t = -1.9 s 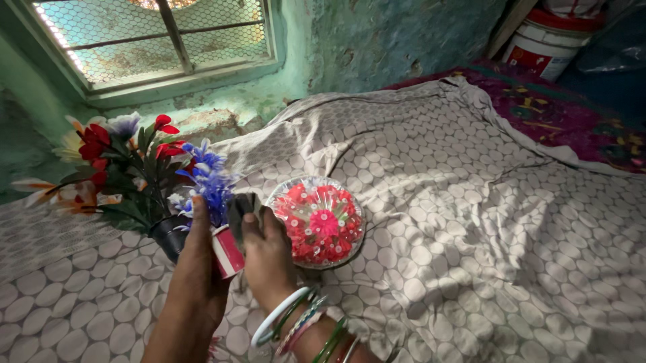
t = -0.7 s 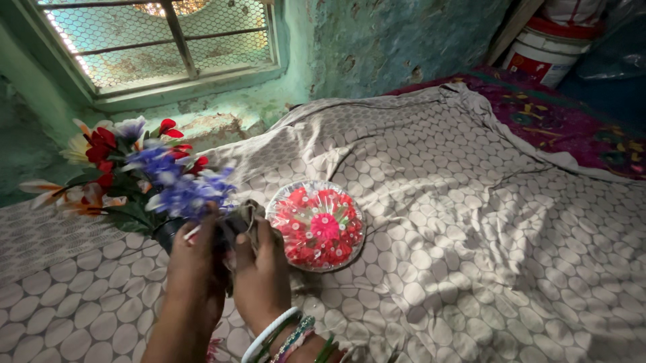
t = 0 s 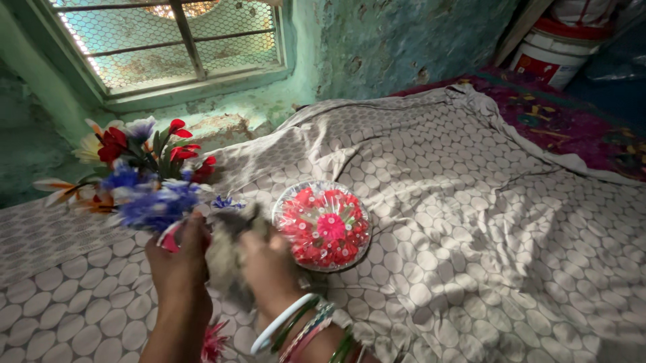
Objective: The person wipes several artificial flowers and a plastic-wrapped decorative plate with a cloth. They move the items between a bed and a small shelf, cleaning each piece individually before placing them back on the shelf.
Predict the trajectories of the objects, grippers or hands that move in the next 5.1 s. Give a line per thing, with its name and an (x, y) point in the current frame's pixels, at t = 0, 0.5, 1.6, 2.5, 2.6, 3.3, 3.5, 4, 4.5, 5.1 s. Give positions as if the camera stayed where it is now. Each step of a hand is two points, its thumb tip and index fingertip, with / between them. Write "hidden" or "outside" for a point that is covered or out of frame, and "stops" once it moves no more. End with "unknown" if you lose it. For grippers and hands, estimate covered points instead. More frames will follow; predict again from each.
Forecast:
blue artificial flowers in pink cup: (159, 209) (181, 208) (215, 249) (226, 267) (227, 269) (232, 265) (237, 264) (228, 244) (216, 242) (201, 224)
grey-brown wiping cloth: (230, 250) (225, 234) (238, 220) (227, 217) (227, 222) (231, 221) (244, 225) (254, 218) (250, 204) (225, 200)
left hand: (199, 215)/(175, 227) (203, 217)/(199, 215) (235, 260)/(224, 248) (230, 261)/(238, 249) (225, 259)/(227, 246) (223, 263)/(233, 245) (222, 263)/(231, 234) (244, 247)/(241, 242) (234, 242)/(234, 245) (211, 212)/(251, 230)
right hand: (249, 235)/(243, 244) (229, 250)/(245, 221) (231, 233)/(233, 213) (205, 247)/(212, 216) (215, 244)/(220, 222) (228, 234)/(235, 214) (253, 232)/(254, 229) (260, 209)/(252, 206) (271, 182)/(259, 165) (234, 223)/(222, 197)

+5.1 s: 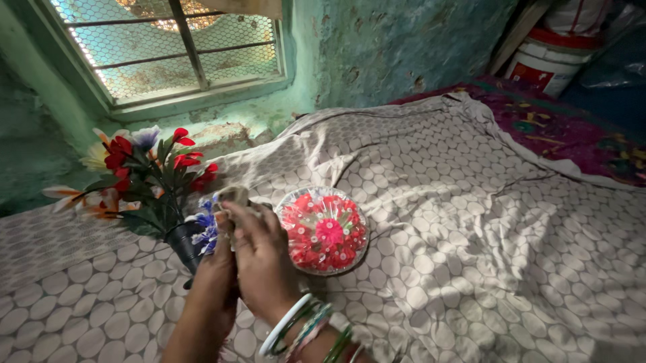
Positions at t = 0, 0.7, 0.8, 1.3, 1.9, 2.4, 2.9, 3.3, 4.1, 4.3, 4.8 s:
blue artificial flowers in pink cup: (207, 230) (239, 264) (232, 257) (206, 255) (198, 215) (248, 194) (263, 117) outside hidden hidden hidden
grey-brown wiping cloth: (231, 207) (255, 209) (269, 208) (290, 204) (258, 246) (282, 223) (294, 150) outside hidden hidden hidden
left hand: (217, 219)/(255, 236) (241, 226)/(254, 238) (232, 217)/(242, 233) (209, 221)/(213, 240) (208, 194)/(215, 206) (283, 194)/(272, 192) (288, 144)/(275, 135) (188, 18)/(187, 7) unknown
right hand: (240, 230)/(228, 204) (268, 210)/(259, 195) (284, 205)/(273, 192) (313, 201)/(312, 186) (247, 245)/(253, 205) (269, 237)/(277, 215) (284, 146)/(285, 125) outside unknown

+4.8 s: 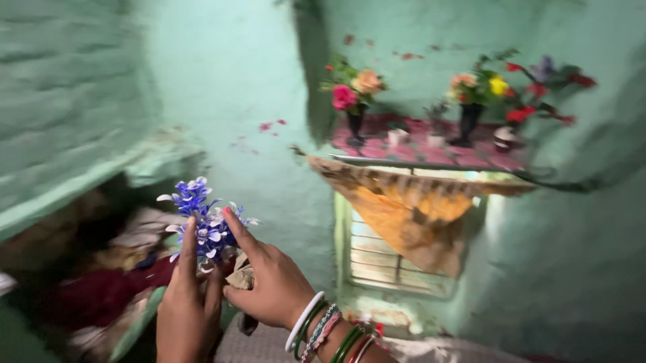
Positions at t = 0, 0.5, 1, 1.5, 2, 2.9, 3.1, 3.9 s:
blue artificial flowers in pink cup: (207, 234) outside hidden hidden hidden hidden outside outside
grey-brown wiping cloth: (241, 276) outside outside hidden outside outside outside outside
left hand: (216, 270)/(185, 221) outside outside unknown
right hand: (228, 292)/(229, 205) outside/(23, 290) outside unknown

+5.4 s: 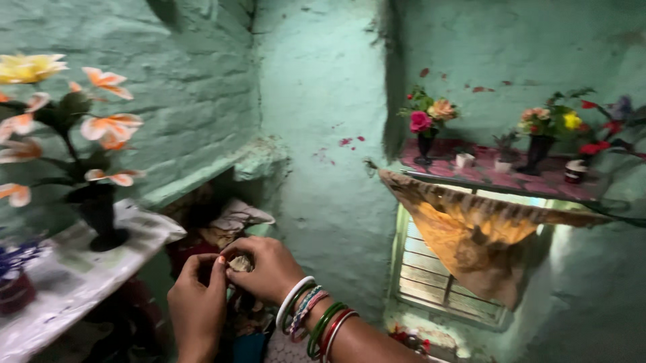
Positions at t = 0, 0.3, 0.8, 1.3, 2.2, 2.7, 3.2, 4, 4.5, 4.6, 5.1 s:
grey-brown wiping cloth: (240, 264) (302, 253) (404, 245) (453, 248) (518, 295) (493, 359) outside outside outside outside outside
left hand: (220, 260)/(215, 261) (279, 246)/(273, 245) (382, 234)/(377, 236) (434, 237)/(428, 238) (505, 280)/(500, 283) (485, 345)/(483, 347) outside outside outside outside outside
right hand: (226, 270)/(225, 253) (290, 258)/(287, 242) (392, 247)/(390, 234) (441, 248)/(441, 238) (504, 292)/(508, 284) (482, 354)/(485, 348) outside outside outside outside outside

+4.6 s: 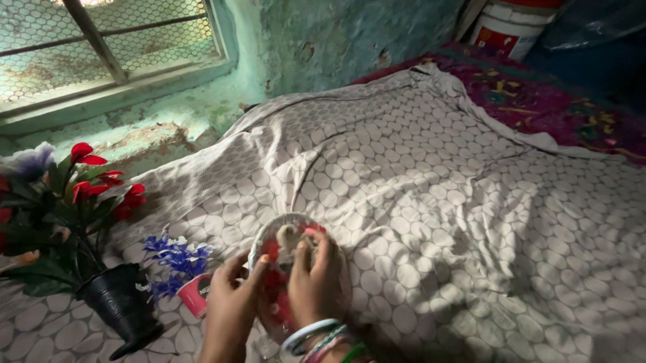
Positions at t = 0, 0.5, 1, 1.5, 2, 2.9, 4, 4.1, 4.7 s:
grey-brown wiping cloth: (291, 241) (255, 240) (252, 244) (317, 233) (255, 204) (247, 221) (215, 239) (249, 222) (318, 238)
plastic-wrapped plate with red flowers: (297, 276) (290, 299) (279, 293) (260, 285) (249, 293) (247, 306) (188, 264) (185, 265) (208, 243)
left hand: (266, 264)/(262, 255) (247, 253)/(259, 250) (232, 264)/(227, 246) (215, 246)/(220, 225) (224, 254)/(223, 229) (236, 279)/(233, 246) (99, 254)/(119, 230) (97, 251)/(125, 225) (90, 239)/(136, 217)
right hand: (302, 241)/(310, 229) (250, 256)/(253, 237) (245, 277)/(242, 259) (316, 230)/(317, 215) (263, 224)/(257, 200) (238, 239)/(234, 218) (208, 261)/(206, 247) (247, 241)/(247, 225) (309, 248)/(302, 206)

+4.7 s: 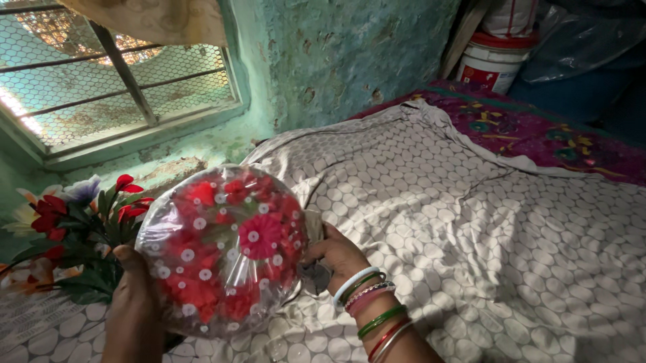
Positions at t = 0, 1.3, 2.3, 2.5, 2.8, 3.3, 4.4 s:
grey-brown wiping cloth: (314, 247) (206, 233) (245, 215) (241, 216) (266, 211) (313, 218) (233, 273)
plastic-wrapped plate with red flowers: (221, 250) (217, 261) (246, 292) (249, 293) (251, 288) (260, 280) (264, 290)
left hand: (132, 242)/(164, 228) (145, 246)/(181, 232) (225, 252)/(240, 243) (227, 253)/(241, 243) (225, 257)/(233, 244) (205, 253)/(218, 249) (260, 321)/(251, 288)
right hand: (306, 255)/(300, 220) (211, 250)/(210, 216) (256, 215)/(255, 199) (247, 223)/(253, 208) (268, 215)/(277, 204) (317, 221)/(312, 215) (232, 290)/(230, 254)

